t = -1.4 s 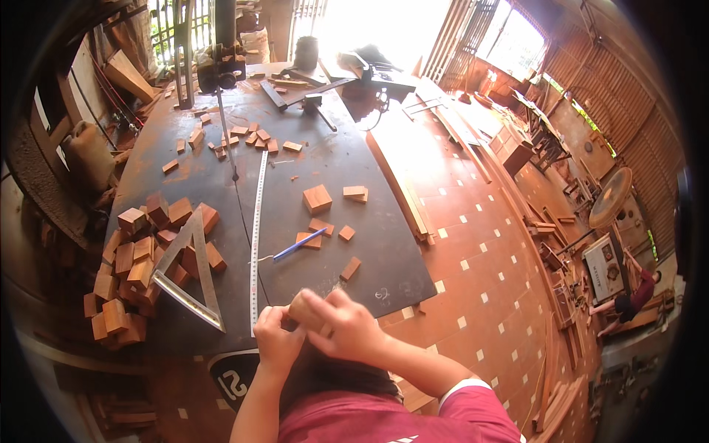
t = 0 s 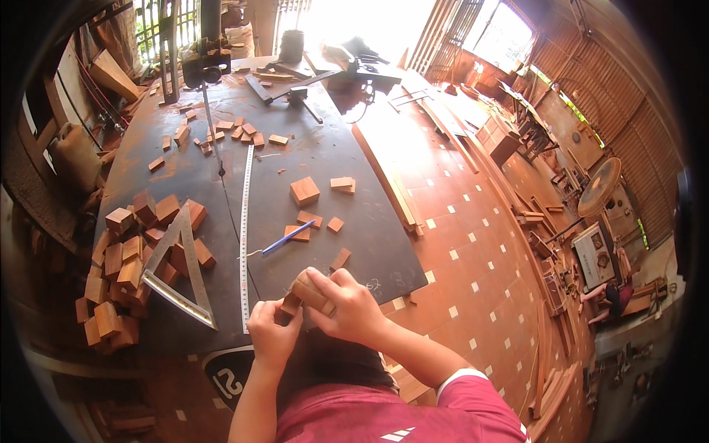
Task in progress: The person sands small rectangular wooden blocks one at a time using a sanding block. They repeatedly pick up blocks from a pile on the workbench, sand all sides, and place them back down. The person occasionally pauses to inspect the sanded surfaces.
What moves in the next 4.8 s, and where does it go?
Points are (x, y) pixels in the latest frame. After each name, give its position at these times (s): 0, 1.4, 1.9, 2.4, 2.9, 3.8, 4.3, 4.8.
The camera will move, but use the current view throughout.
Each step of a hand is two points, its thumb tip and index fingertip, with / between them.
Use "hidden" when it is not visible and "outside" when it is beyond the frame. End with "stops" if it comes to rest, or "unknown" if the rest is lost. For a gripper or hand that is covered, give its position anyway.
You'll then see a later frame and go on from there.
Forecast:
sandpaper-wrapped sanding block: (312, 292) (308, 300) (307, 301) (312, 296) (303, 308) (327, 293) (350, 292) (333, 292)
small rectangular wooden block: (288, 308) (284, 313) (283, 314) (288, 312) (285, 315) (302, 303) stops
right hand: (314, 309)/(310, 268) (308, 318)/(308, 277) (307, 318)/(306, 279) (310, 319)/(307, 279) (305, 326)/(301, 286) (325, 307)/(323, 267) (341, 306)/(355, 267) (327, 307)/(340, 270)

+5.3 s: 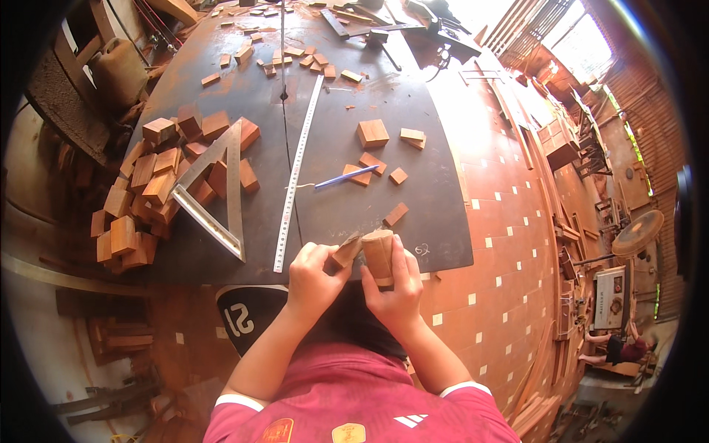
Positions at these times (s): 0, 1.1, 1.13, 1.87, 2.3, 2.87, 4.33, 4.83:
sandpaper-wrapped sanding block: (379, 256) (382, 277) (382, 279) (380, 258) (401, 234) hidden (276, 310) (375, 247)
small rectangular wooden block: (343, 254) (350, 256) (350, 256) (351, 252) (361, 252) (349, 254) stops
left hand: (346, 261)/(335, 250) (355, 274)/(343, 240) (355, 273)/(343, 240) (358, 267)/(347, 236) (364, 264)/(353, 234) (351, 265)/(338, 235) (349, 268)/(337, 235) (356, 268)/(343, 237)
right hand: (367, 269)/(396, 234) (365, 287)/(399, 245) (365, 288)/(398, 246) (368, 271)/(394, 226) (390, 251)/(412, 199) (288, 321)/(262, 288) (300, 318)/(271, 269) (366, 265)/(387, 219)

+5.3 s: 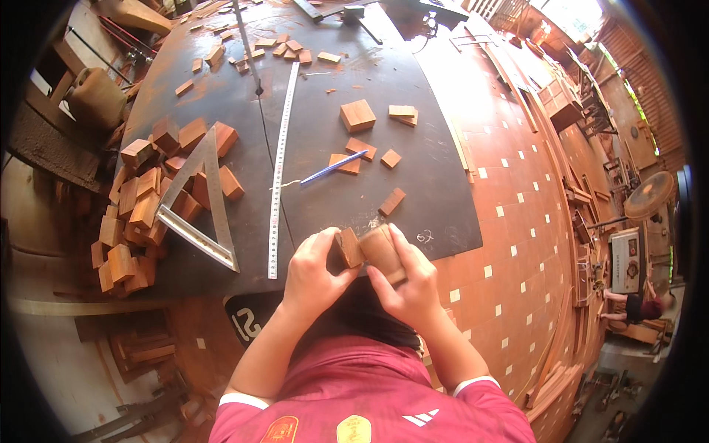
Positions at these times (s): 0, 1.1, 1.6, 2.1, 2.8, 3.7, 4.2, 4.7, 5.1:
sandpaper-wrapped sanding block: (382, 254) (414, 258) (426, 265) (432, 280) (436, 273) (420, 256) (404, 252) (391, 247) (394, 268)
small rectangular wooden block: (347, 249) (350, 247) (317, 224) (321, 105) (334, 119) stops
small rectangular wooden block: (144, 212) (144, 212) (144, 212) (144, 212) (144, 212) (287, 225) (349, 229) (353, 242) (366, 242)
left hand: (358, 263)/(339, 232) (358, 260)/(340, 227) (324, 228)/(300, 198) (332, 112)/(302, 100) (208, 160)/(187, 148) (281, 243)/(264, 221) (346, 249)/(334, 229) (356, 266)/(348, 226) (369, 263)/(366, 223)
right hand: (371, 270)/(393, 223) (401, 273)/(424, 232) (414, 278)/(436, 240) (420, 294)/(441, 257) (425, 287)/(442, 250) (410, 270)/(429, 234) (391, 265)/(415, 228) (379, 264)/(404, 220) (380, 280)/(404, 237)

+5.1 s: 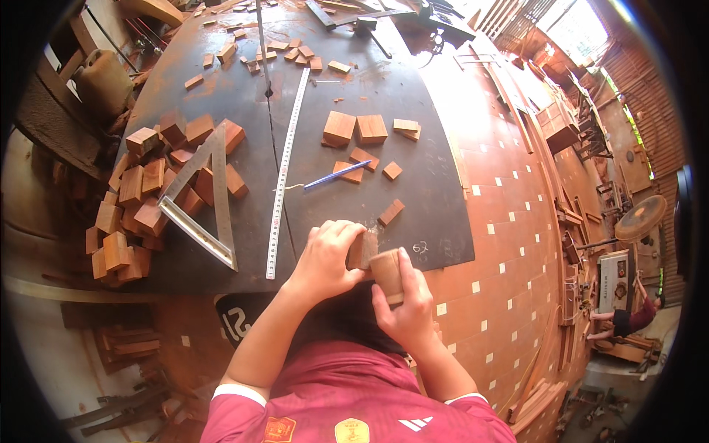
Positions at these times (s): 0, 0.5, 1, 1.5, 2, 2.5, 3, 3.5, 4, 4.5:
sandpaper-wrapped sanding block: (389, 276) (395, 270) (392, 259) (384, 246) (388, 249) (395, 260) (398, 270) (398, 248) (359, 248) (354, 249)
small rectangular wooden block: (362, 249) (370, 249) (369, 248) (361, 251) (367, 251) (371, 249) (371, 250) (344, 248) (339, 256) (338, 261)
left hand: (364, 270)/(363, 231) (370, 269)/(367, 231) (367, 266)/(366, 228) (365, 263)/(362, 228) (369, 262)/(365, 228) (371, 263)/(367, 229) (371, 268)/(367, 231) (348, 271)/(342, 230) (347, 260)/(338, 247) (347, 258)/(337, 248)
right hand: (375, 287)/(400, 246) (383, 282)/(406, 241) (381, 274)/(406, 234) (374, 264)/(398, 224) (380, 264)/(402, 225) (382, 272)/(408, 233) (385, 278)/(411, 240) (385, 263)/(408, 223) (366, 272)/(362, 229) (366, 266)/(356, 226)

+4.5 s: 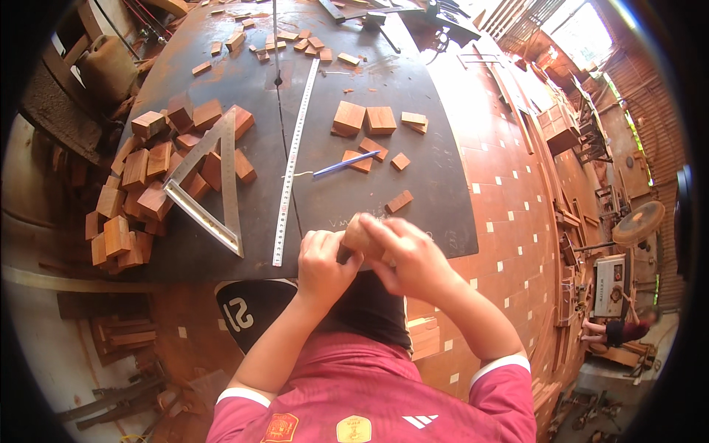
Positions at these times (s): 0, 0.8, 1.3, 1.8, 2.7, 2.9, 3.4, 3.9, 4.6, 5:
sandpaper-wrapped sanding block: (363, 237) (361, 242) (380, 220) (365, 240) (368, 233) (368, 244) (361, 231) (369, 218) (435, 212) (427, 242)
small rectangular wooden block: (345, 250) (344, 252) (351, 238) (343, 252) (348, 248) (350, 245) (344, 248) (351, 241) (356, 236) (345, 228)
left hand: (354, 247)/(345, 236) (354, 249)/(347, 235) (354, 247)/(345, 236) (354, 250)/(347, 236) (356, 249)/(349, 234) (357, 250)/(350, 234) (355, 248)/(346, 234) (354, 249)/(345, 236) (357, 245)/(346, 230) (347, 241)/(329, 227)
right hand: (374, 255)/(367, 213) (373, 261)/(366, 216) (379, 248)/(378, 201) (371, 262)/(369, 215) (374, 261)/(369, 214) (376, 261)/(369, 217) (370, 251)/(366, 206) (372, 249)/(367, 203) (422, 226)/(437, 192) (416, 258)/(434, 220)

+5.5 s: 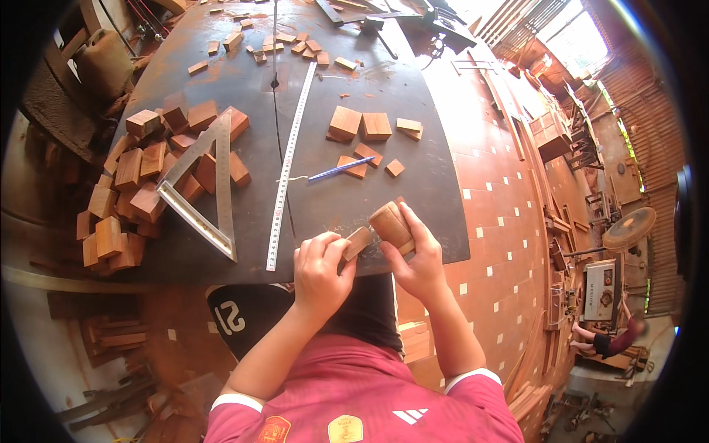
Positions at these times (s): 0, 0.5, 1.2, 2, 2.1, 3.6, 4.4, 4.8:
sandpaper-wrapped sanding block: (392, 227) (370, 265) (381, 252) (381, 253) (386, 246) (382, 249) (387, 243) (362, 269)
right hand: (383, 245)/(403, 205) (365, 279)/(386, 239) (369, 274)/(392, 236) (370, 270)/(392, 233) (375, 262)/(398, 226) (369, 267)/(390, 228) (374, 264)/(397, 223) (358, 283)/(373, 243)

